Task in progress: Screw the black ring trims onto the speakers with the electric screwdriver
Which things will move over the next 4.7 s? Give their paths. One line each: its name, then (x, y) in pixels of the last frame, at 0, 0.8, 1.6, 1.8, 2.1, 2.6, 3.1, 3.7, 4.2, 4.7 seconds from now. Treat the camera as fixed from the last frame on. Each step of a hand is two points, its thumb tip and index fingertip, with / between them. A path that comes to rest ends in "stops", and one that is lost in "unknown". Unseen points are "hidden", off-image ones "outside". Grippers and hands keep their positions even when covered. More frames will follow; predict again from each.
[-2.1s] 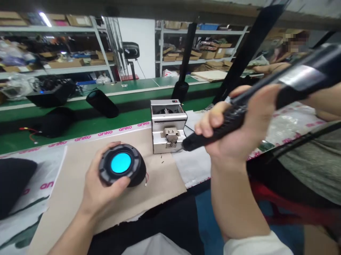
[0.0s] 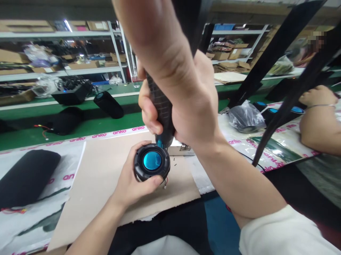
black electric screwdriver: (168, 71) hidden (232, 80) (213, 96) (218, 102) (203, 111) (204, 112) (212, 112) (208, 106) (213, 102)

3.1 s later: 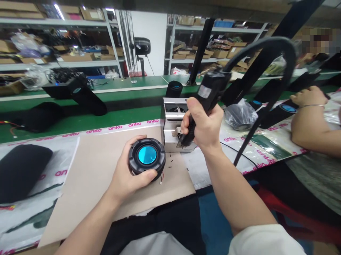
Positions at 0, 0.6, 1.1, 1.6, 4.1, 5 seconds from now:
black electric screwdriver: (202, 106) (210, 106) (206, 100) (212, 95) (251, 66) (159, 44)
right hand: (192, 91)/(197, 107) (197, 92)/(198, 108) (191, 92)/(196, 108) (196, 81)/(201, 98) (247, 19)/(220, 77) unknown

